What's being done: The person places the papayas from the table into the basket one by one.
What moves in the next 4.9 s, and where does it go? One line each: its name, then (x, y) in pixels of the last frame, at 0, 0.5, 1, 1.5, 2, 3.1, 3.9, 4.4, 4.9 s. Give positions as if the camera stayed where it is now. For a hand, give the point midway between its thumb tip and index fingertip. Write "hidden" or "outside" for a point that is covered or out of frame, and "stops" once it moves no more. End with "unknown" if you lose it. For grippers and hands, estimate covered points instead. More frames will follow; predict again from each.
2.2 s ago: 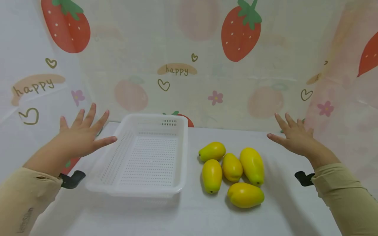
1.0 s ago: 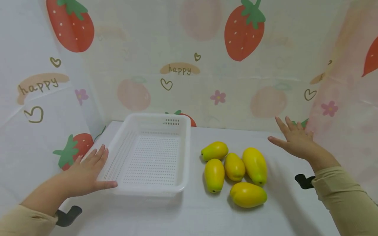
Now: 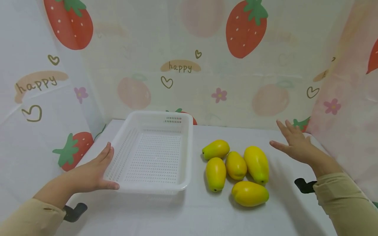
large yellow papaya: (256, 164) (256, 164) (256, 164) (256, 164) (256, 164) (257, 162) (257, 158) (257, 156) (254, 153)
right hand: (265, 130) (260, 140) (256, 150) (253, 153) (251, 155) (252, 157) (256, 155) (255, 153) (253, 150)

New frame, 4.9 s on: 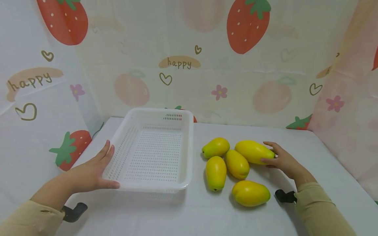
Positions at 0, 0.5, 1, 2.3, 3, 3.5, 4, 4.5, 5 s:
large yellow papaya: (255, 152) (253, 152) (249, 148) stops
right hand: (254, 148) (251, 148) (251, 144) (248, 145) stops

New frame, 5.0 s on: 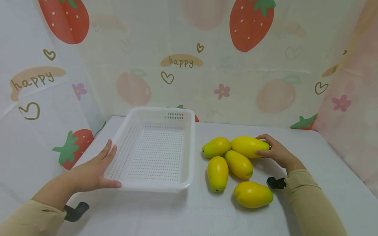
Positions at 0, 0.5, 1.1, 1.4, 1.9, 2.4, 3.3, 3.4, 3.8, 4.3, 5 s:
large yellow papaya: (250, 147) (252, 147) (258, 137) (259, 131) (254, 121) (242, 118) (195, 119) (190, 121) (167, 127) (148, 139) (144, 150)
right hand: (248, 144) (249, 143) (257, 136) (258, 130) (254, 121) (244, 117) (201, 117) (197, 118) (176, 123) (157, 131) (150, 142)

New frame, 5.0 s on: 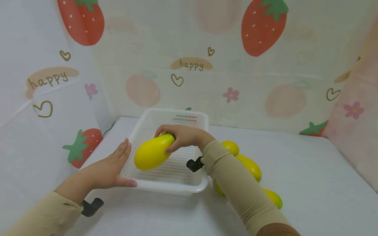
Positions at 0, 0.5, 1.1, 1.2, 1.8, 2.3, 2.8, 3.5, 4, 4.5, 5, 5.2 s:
large yellow papaya: (154, 151) (153, 161) (152, 166) (152, 166) (149, 168) (152, 169) stops
right hand: (160, 144) (156, 152) (155, 158) (156, 158) (160, 158) (164, 155) (163, 148) (179, 131) (210, 127) (244, 140) (262, 159) (263, 167)

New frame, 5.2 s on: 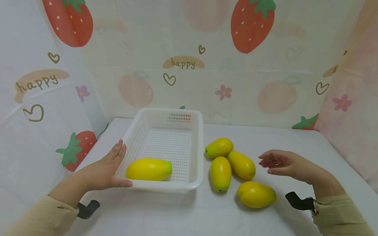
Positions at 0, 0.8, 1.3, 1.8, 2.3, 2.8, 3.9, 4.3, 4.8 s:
plump yellow papaya: (256, 195) (256, 194) (255, 193) (255, 194) (256, 194) (257, 192) (258, 172) (238, 150) (211, 140)
right hand: (256, 162) (255, 181) (253, 183) (252, 185) (253, 183) (255, 181) (256, 163) (240, 145) (214, 136)

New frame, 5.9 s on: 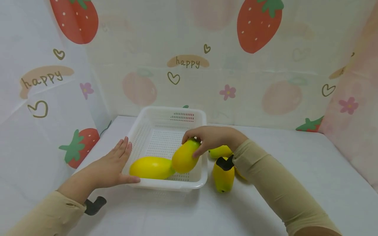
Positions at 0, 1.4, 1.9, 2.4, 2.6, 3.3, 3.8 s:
plump yellow papaya: (187, 156) (185, 170) stops
right hand: (186, 150) (182, 163) (184, 155) (185, 154) (185, 154) (187, 144) (198, 135)

